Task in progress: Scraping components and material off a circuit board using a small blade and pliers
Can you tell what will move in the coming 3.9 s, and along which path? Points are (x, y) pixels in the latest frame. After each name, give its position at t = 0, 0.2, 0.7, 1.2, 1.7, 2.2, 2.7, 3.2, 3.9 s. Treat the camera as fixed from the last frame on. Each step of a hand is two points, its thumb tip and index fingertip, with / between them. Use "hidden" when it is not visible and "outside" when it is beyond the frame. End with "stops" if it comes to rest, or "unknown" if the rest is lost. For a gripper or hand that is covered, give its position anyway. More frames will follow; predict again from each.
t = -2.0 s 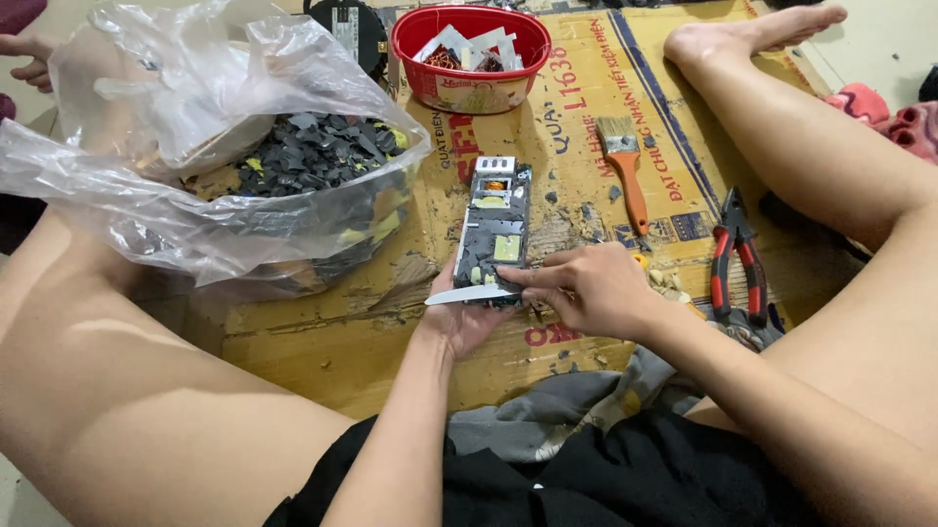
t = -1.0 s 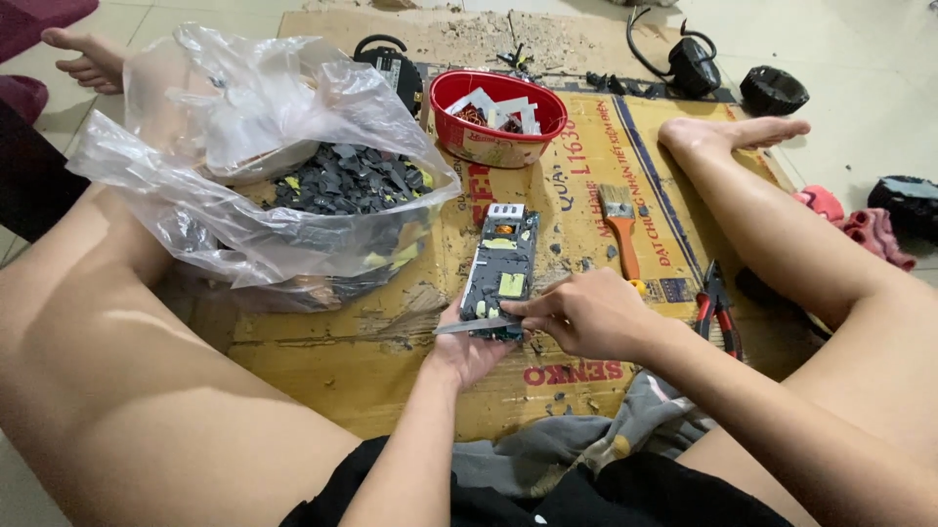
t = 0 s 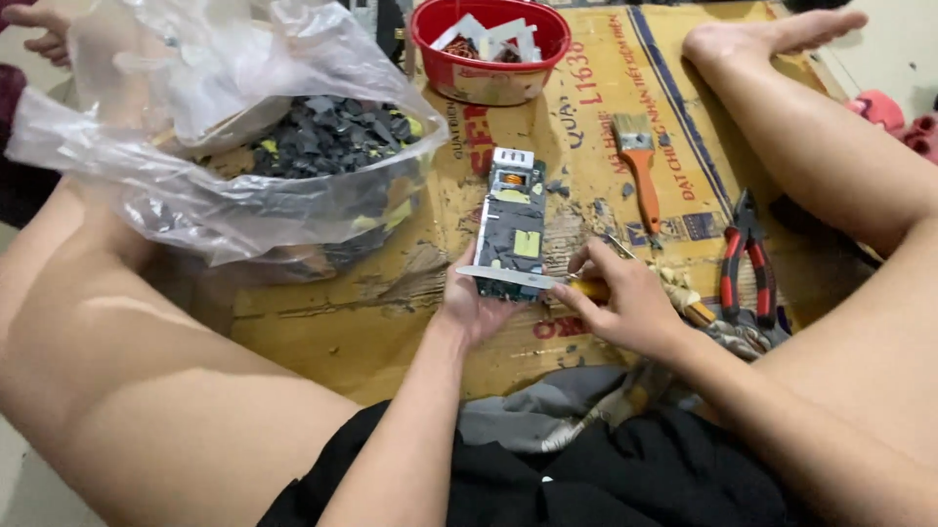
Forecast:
yellow-handled knife: (545, 281) (546, 277) (531, 268) (528, 265) (526, 261) (518, 255) (524, 253) (638, 204) (653, 130)
left hand: (476, 226)/(511, 228) (476, 225)/(509, 227) (475, 223)/(509, 230) (482, 231)/(513, 234) (482, 235)/(514, 230) (486, 251)/(513, 235) (485, 248)/(518, 236) (480, 241)/(517, 241) (477, 215)/(526, 230)
right hand: (562, 292)/(574, 272) (561, 289)/(581, 280) (544, 278)/(574, 284) (543, 277)/(563, 259) (545, 259)/(531, 251) (541, 256)/(530, 254) (542, 263)/(532, 259) (632, 171)/(638, 193) (651, 213)/(619, 220)

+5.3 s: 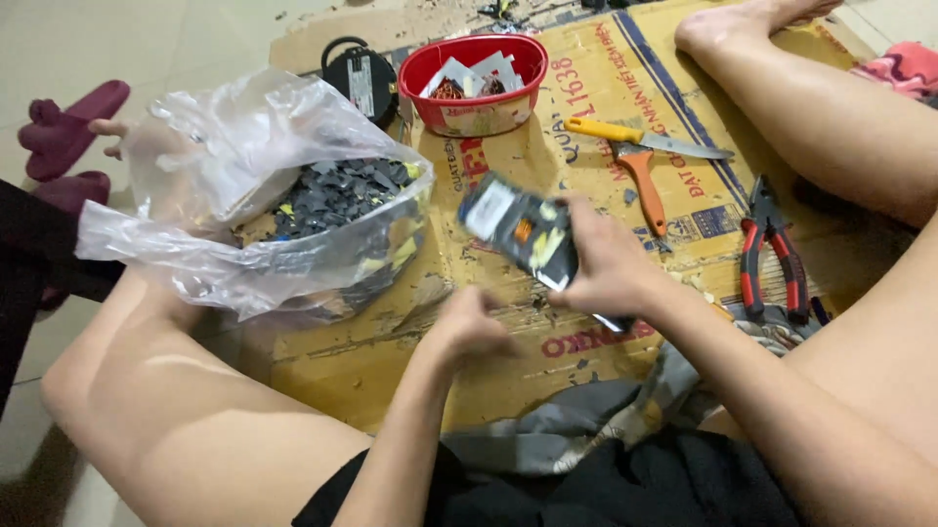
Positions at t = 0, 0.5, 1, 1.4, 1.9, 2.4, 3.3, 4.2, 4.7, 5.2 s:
circuit board with grey coating: (539, 246) (514, 309) (523, 325) (515, 321) (497, 309) (493, 309) (495, 307) (495, 304) (488, 313) (491, 311)
screwdriver with cloth-wrapped handle: (648, 293) (648, 293) (648, 293) (648, 293) (648, 293) (648, 293) (632, 289) (556, 269) (543, 296) (515, 286)
left hand: (513, 355)/(501, 319) (511, 365)/(481, 256) (516, 355)/(514, 283) (510, 351)/(499, 290) (510, 344)/(474, 301) (500, 339)/(471, 309) (502, 342)/(476, 303) (533, 330)/(492, 275) (566, 308)/(520, 257) (567, 302)/(519, 264)
right hand: (551, 293)/(557, 207) (562, 340)/(515, 262) (558, 345)/(503, 271) (543, 349)/(487, 270) (613, 232)/(643, 227) (687, 294)/(714, 273) (673, 301)/(695, 278) (611, 262)/(625, 257) (601, 278)/(622, 292) (596, 259)/(628, 272)

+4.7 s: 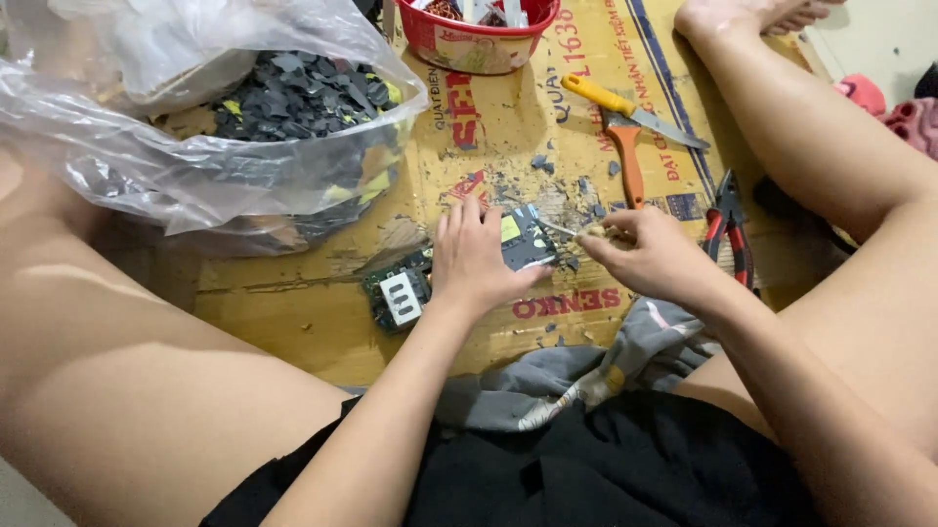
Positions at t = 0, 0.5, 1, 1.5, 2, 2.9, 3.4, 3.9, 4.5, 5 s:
screwdriver with cloth-wrapped handle: (598, 237) (588, 215) (563, 199) (561, 192) (568, 182) (607, 198) (603, 202) (594, 193) stops
left hand: (540, 271)/(499, 214) (539, 266)/(495, 220) (542, 265)/(498, 225) (547, 270)/(502, 232) (534, 269)/(490, 226) (559, 272)/(512, 218) (560, 269)/(516, 217) (546, 279)/(505, 223) stops
right hand: (585, 245)/(600, 261) (580, 225)/(611, 242) (564, 198)/(581, 198) (571, 190)/(578, 189) (568, 186)/(585, 186) (604, 200)/(614, 190) (599, 207)/(602, 209) (584, 193)/(602, 197) (591, 201)/(604, 200) (587, 194)/(613, 183)

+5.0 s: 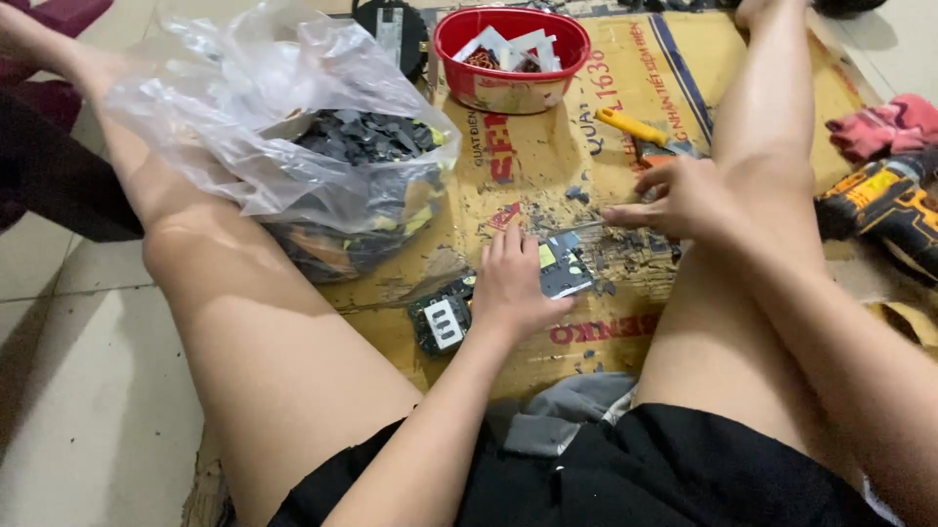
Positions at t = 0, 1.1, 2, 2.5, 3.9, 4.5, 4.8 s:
circuit board with grey coating: (495, 293) (520, 289) (519, 293) (499, 298) (463, 300) (454, 310) (453, 306)
screwdriver with cloth-wrapped handle: (619, 217) (583, 210) stops
red and black pliers: hidden (788, 259) outside (655, 237) (649, 232) (684, 264) (688, 267)
left hand: (569, 303)/(531, 244) (574, 306)/(541, 246) (580, 297)/(536, 248) (575, 298)/(546, 240) (579, 281)/(538, 222) (566, 297)/(537, 255) (566, 294)/(528, 257)
right hand: (607, 218)/(634, 206) (889, 190)/(890, 171) (910, 145)/(885, 125) (706, 250)/(746, 284) (722, 245)/(736, 251) (742, 315)/(707, 318) (753, 321)/(713, 322)

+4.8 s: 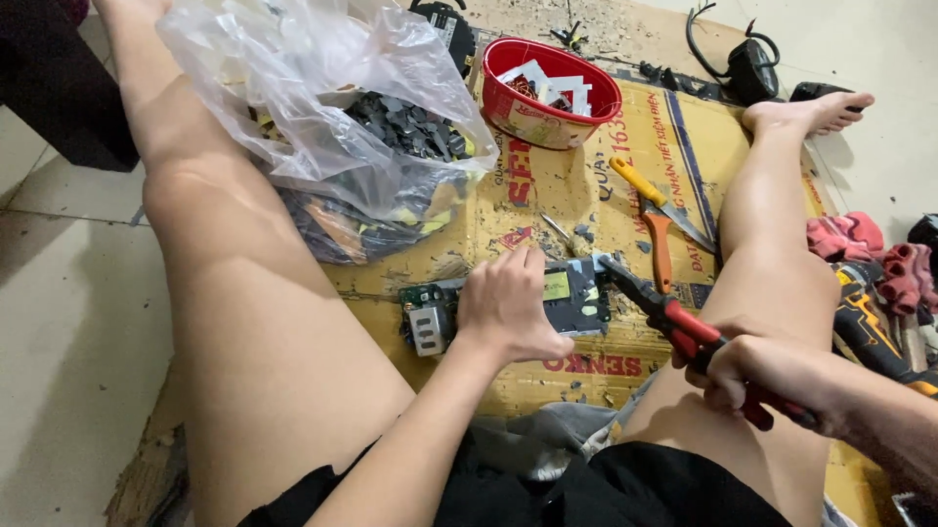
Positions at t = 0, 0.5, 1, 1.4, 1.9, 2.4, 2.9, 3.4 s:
circuit board with grey coating: (501, 305) (480, 273) (462, 287) stops
red and black pliers: (680, 325) (636, 289) (600, 339) (583, 328) (579, 327) (578, 323) (569, 315) (569, 315)
left hand: (562, 327)/(534, 283) (547, 271)/(508, 245) (570, 250)/(557, 237) (566, 259)/(574, 261) (553, 243)/(563, 245) (546, 234)/(561, 231) (532, 222)/(540, 220) (535, 226)/(535, 227)
right hand: (732, 384)/(692, 380) (685, 374)/(614, 336) (615, 400)/(560, 357) (619, 398)/(550, 361) (601, 383)/(545, 342) (619, 389)/(558, 343) (593, 348)/(575, 360) (591, 344)/(568, 360)

